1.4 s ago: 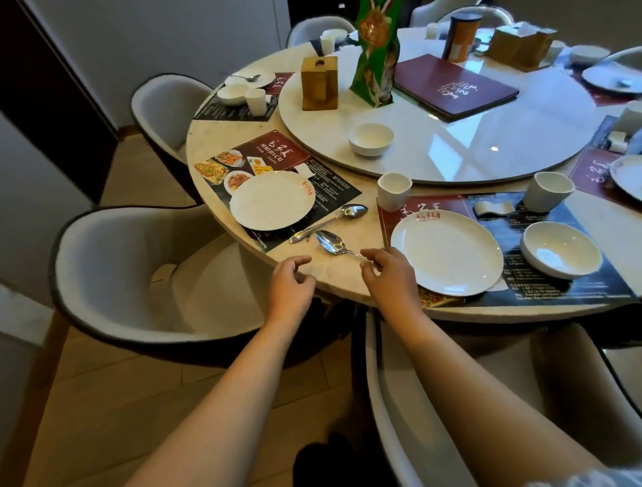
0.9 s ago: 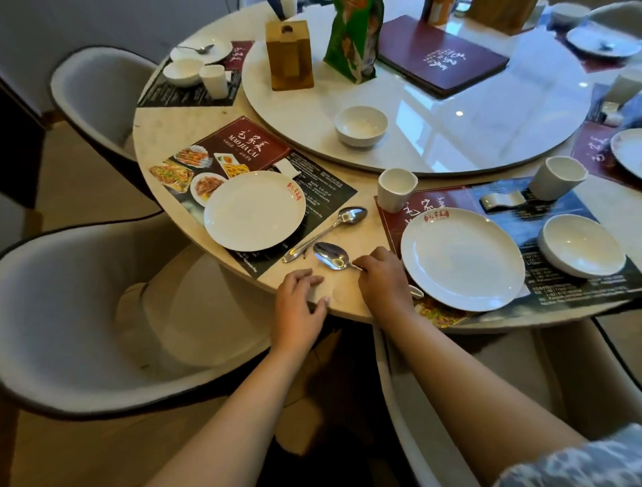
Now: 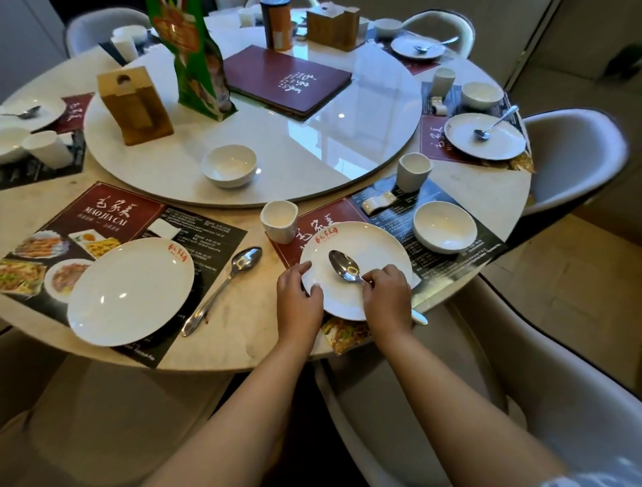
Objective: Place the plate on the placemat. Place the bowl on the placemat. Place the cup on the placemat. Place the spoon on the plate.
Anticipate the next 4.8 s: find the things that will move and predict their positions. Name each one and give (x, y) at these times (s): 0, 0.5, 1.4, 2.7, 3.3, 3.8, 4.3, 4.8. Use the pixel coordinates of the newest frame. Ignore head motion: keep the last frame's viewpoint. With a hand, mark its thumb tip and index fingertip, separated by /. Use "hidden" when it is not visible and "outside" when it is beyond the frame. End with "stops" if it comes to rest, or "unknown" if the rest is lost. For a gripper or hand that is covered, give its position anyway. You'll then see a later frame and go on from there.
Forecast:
white plate with red logo: (131, 291) (131, 291) (136, 290) (63, 243) stops
small white bowl: (230, 166) (230, 166) (230, 166) (230, 166) (230, 166) (225, 164) (148, 249) (138, 281)
left hand: (315, 283)/(309, 259) (286, 286)/(290, 267) (78, 313)/(74, 286) (0, 258)/outside (150, 190)/(155, 175) (200, 177)/(200, 162) (111, 248)/(112, 229) (99, 284)/(104, 265)
right hand: (368, 285)/(367, 281) (332, 287)/(330, 274) (180, 284)/(193, 262) (112, 229)/(108, 224) (217, 182)/(226, 164) (238, 174)/(251, 158) (176, 255)/(181, 229) (166, 286)/(174, 253)

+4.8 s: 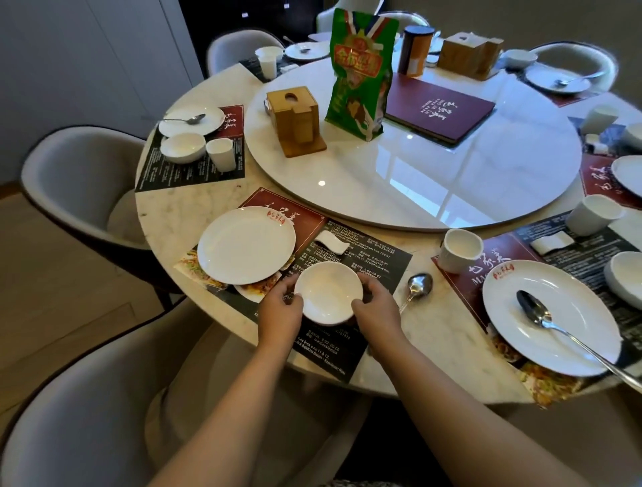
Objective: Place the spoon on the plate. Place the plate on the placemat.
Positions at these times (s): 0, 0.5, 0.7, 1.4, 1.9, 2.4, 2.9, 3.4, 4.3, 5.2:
small white cup: (459, 250) (459, 250) (459, 250) (402, 239) (379, 242) stops
metal spoon: (405, 305) (405, 305) (405, 305) (405, 305) (405, 305) (405, 305) (401, 311) (365, 311) (218, 266) (210, 272)
left hand: (299, 291)/(299, 272) (378, 257)/(392, 246) (421, 248)/(430, 236) (375, 195)/(394, 223) (362, 205)/(376, 229) (390, 299)/(396, 289) (397, 328)/(390, 309) (348, 332)/(348, 328) (209, 280)/(209, 275) (198, 300)/(196, 278)
right hand: (357, 302)/(359, 270) (421, 266)/(429, 240) (446, 256)/(483, 229) (389, 246)/(418, 215) (368, 250)/(394, 222) (418, 288)/(425, 265) (429, 342)/(429, 318) (394, 352)/(388, 331) (251, 319)/(267, 288) (260, 347)/(270, 313)

